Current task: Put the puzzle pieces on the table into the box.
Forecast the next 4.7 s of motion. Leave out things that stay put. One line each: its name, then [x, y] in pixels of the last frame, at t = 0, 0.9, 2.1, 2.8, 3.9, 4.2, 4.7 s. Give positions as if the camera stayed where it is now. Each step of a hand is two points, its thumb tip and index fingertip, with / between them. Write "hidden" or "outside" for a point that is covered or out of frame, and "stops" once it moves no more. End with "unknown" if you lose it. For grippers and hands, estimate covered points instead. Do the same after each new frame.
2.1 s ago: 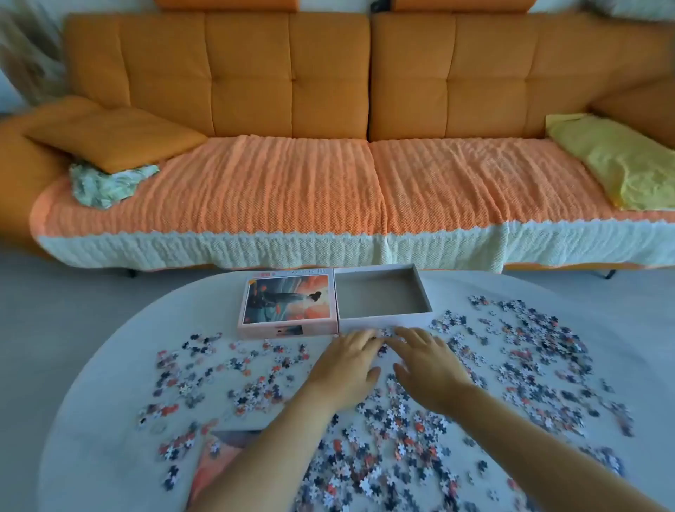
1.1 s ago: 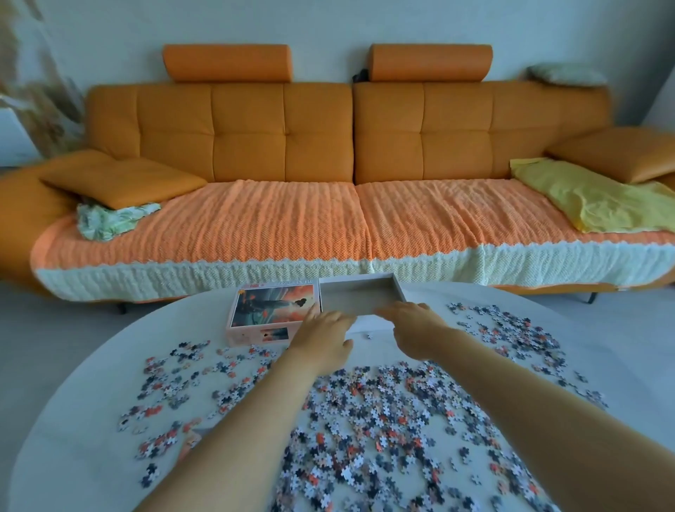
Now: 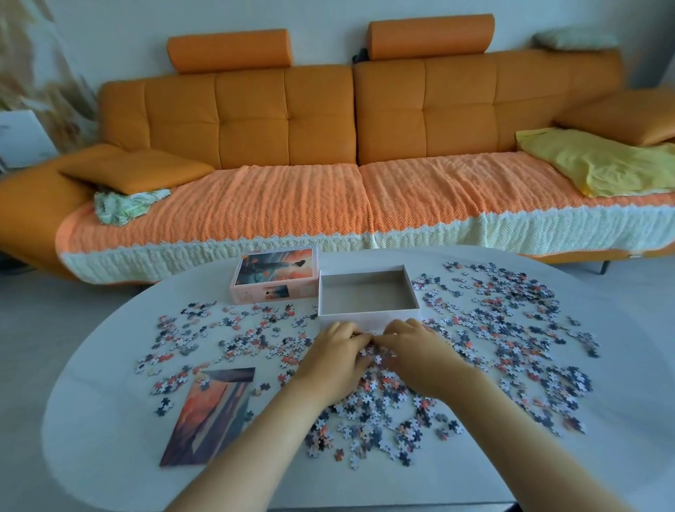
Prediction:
handful of puzzle pieces: [373, 349] [371, 303] [360, 304] hidden hidden hidden hidden
handful of puzzle pieces: hidden hidden [354, 355] [365, 295] hidden hidden hidden
handful of puzzle pieces: hidden hidden hidden hidden [387, 365] [377, 359] [365, 352]
left hand: [374, 352]/[376, 333] [357, 292]/[363, 285] [353, 360]/[355, 343] [358, 290]/[366, 283] [378, 380]/[374, 335] [369, 369]/[374, 334] [358, 358]/[363, 343]
right hand: [382, 356]/[369, 337] [381, 289]/[373, 286] [364, 361]/[363, 352] [374, 288]/[361, 286] [402, 373]/[402, 332] [380, 375]/[382, 333] [382, 356]/[370, 351]

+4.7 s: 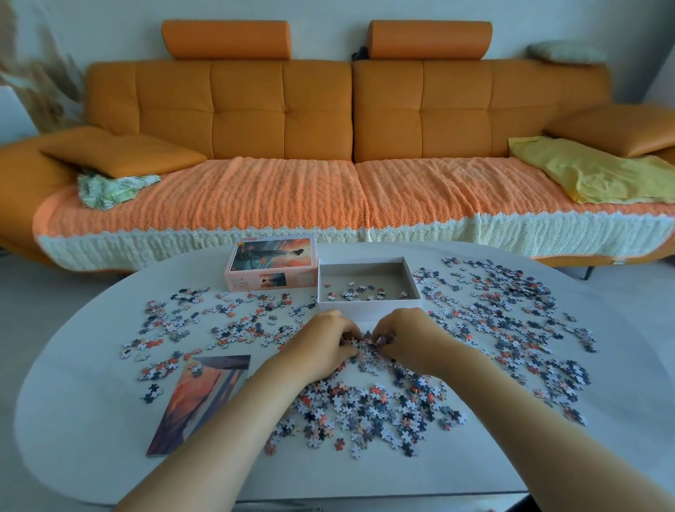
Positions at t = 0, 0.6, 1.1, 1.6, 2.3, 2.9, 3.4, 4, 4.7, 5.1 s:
handful of puzzle pieces: [366, 342] [360, 288] hidden hidden hidden hidden hidden hidden hidden hidden
handful of puzzle pieces: hidden hidden [372, 347] [380, 346] [365, 342] [361, 283] hidden hidden hidden hidden
handful of puzzle pieces: hidden hidden hidden hidden hidden hidden [364, 352] [364, 352] [350, 348] [353, 338]
left hand: [359, 347]/[363, 333] [355, 286]/[356, 272] [359, 293]/[365, 288] [379, 355]/[380, 322] [362, 347]/[367, 334] [355, 281]/[358, 276] [345, 292]/[358, 285] [345, 356]/[345, 323] [351, 357]/[349, 326] [348, 342]/[353, 331]
right hand: [383, 346]/[370, 340] [377, 283]/[370, 280] [397, 283]/[375, 287] [389, 359]/[376, 327] [369, 354]/[368, 339] [384, 273]/[375, 271] [372, 300]/[358, 302] [392, 349]/[366, 331] [350, 360]/[353, 334] [371, 335]/[356, 339]

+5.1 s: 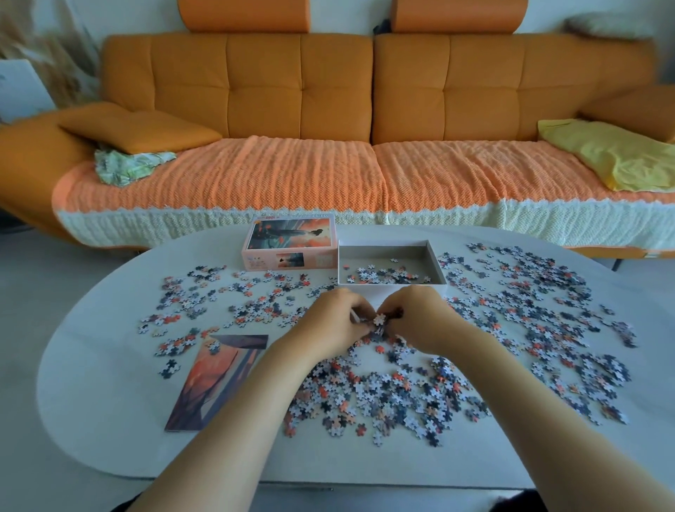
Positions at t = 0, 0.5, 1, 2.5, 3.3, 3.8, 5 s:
handful of puzzle pieces: [376, 322] [379, 271] hidden hidden hidden hidden hidden
handful of puzzle pieces: hidden hidden [379, 340] [377, 344] [376, 281] [384, 275] hidden
left hand: [370, 325]/[376, 315] [372, 267]/[374, 252] [371, 305]/[374, 298] [373, 365]/[363, 305] [374, 286]/[377, 279] [368, 265]/[379, 252] [402, 430]/[398, 330]
right hand: [394, 319]/[378, 323] [396, 265]/[382, 260] [388, 306]/[368, 304] [383, 366]/[385, 314] [391, 288]/[388, 288] [406, 256]/[389, 249] [438, 422]/[418, 348]

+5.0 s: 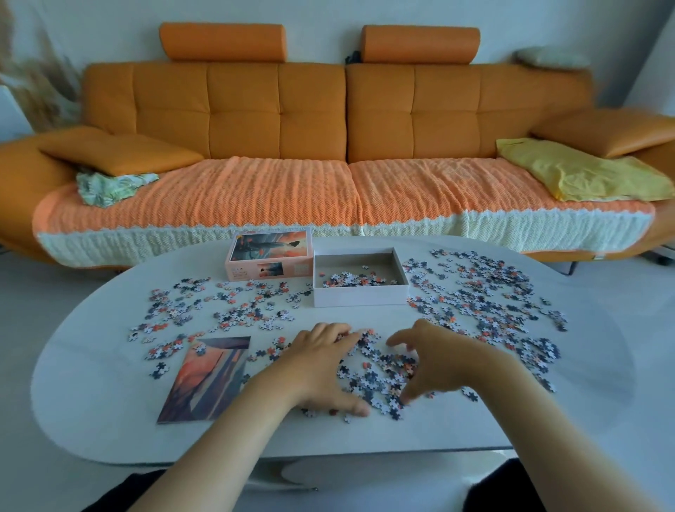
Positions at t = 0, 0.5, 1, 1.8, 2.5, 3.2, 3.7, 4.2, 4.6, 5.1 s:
handful of puzzle pieces: [380, 372] [362, 339] [353, 327] [352, 274] hidden hidden hidden hidden hidden hidden
left hand: [369, 408]/[365, 325] [358, 343]/[349, 303] [347, 331]/[353, 319] [342, 268]/[348, 259] [345, 296]/[346, 296] [339, 287]/[322, 247] [346, 300]/[346, 285] [392, 410]/[372, 318] [400, 372]/[394, 324] [378, 362]/[374, 321]
right hand: [398, 398]/[383, 340] [370, 341]/[368, 310] [357, 334]/[352, 325] [363, 266]/[354, 259] [358, 292]/[362, 295] [328, 284]/[331, 279] [372, 291]/[355, 295] [404, 334]/[375, 317] [413, 367]/[400, 344] [414, 359]/[405, 333]

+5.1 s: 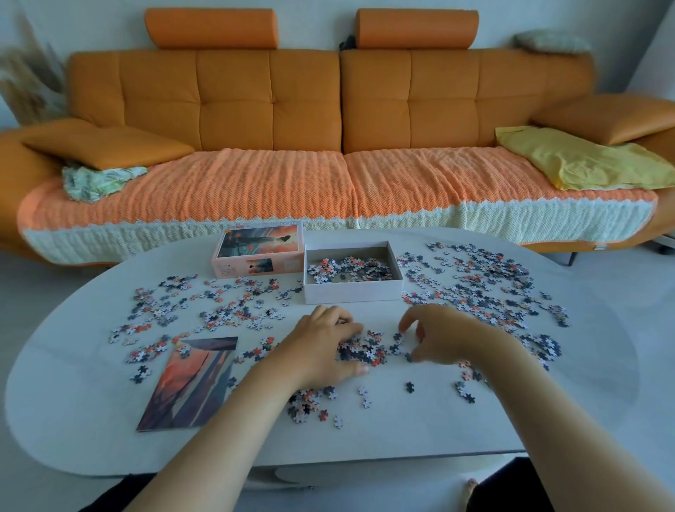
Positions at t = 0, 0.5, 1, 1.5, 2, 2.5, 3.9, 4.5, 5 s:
handful of puzzle pieces: [365, 347] [355, 343] [351, 331] [346, 261] [343, 265] hidden hidden hidden hidden
handful of puzzle pieces: hidden hidden hidden hidden hidden hidden [369, 357] [343, 349] [324, 339]
left hand: [370, 363]/[366, 319] [348, 358]/[346, 311] [345, 335]/[347, 328] [339, 265]/[344, 257] [336, 271]/[342, 270] [324, 335]/[324, 305] [378, 365]/[377, 332] [350, 371]/[339, 313] [325, 352]/[324, 314]
right hand: [408, 359]/[398, 332] [361, 362]/[366, 313] [359, 340]/[366, 333] [354, 266]/[355, 265] [350, 275]/[342, 278] [335, 333]/[326, 309] [390, 359]/[387, 343] [354, 354]/[348, 317] [323, 352]/[329, 329]

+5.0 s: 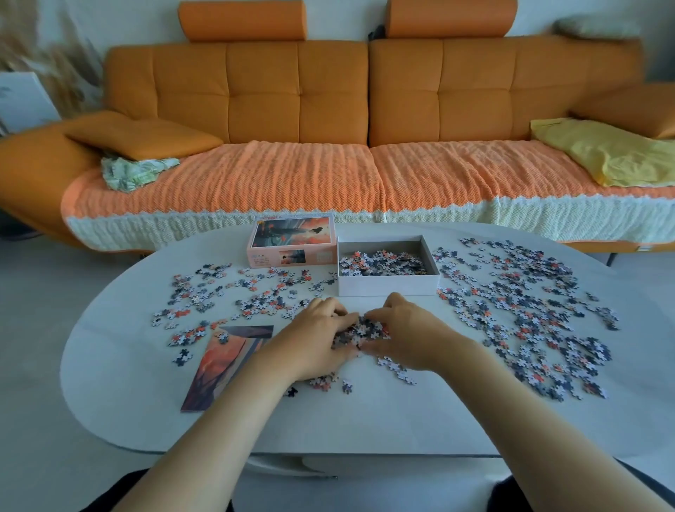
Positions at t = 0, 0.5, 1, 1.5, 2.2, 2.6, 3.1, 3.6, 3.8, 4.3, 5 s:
open white puzzle box: [387, 266] [387, 266] [387, 266] [387, 266] [387, 266] [387, 266] [387, 266] [387, 266] [387, 266] [387, 266] [383, 281]
handful of puzzle pieces: [361, 331] [371, 315] [375, 262] [374, 259] hidden hidden hidden hidden hidden hidden hidden
handful of puzzle pieces: hidden hidden hidden [376, 339] [378, 339] [369, 333] [370, 327] [379, 275] [383, 257] [379, 259] hidden
left hand: [361, 344]/[360, 307] [368, 313]/[370, 309] [365, 257]/[365, 241] [368, 276]/[372, 264] [380, 347]/[376, 309] [369, 345]/[369, 311] [370, 335]/[373, 320] [375, 278]/[379, 275] [372, 259]/[374, 250] [377, 281]/[377, 267] [360, 325]/[360, 304]
right hand: [360, 345]/[365, 321] [381, 318]/[377, 316] [389, 257]/[386, 260] [394, 258]/[384, 261] [397, 323]/[381, 320] [385, 346]/[379, 320] [374, 334]/[371, 323] [388, 279]/[383, 274] [395, 256]/[388, 253] [391, 265]/[393, 281] [402, 307]/[381, 305]

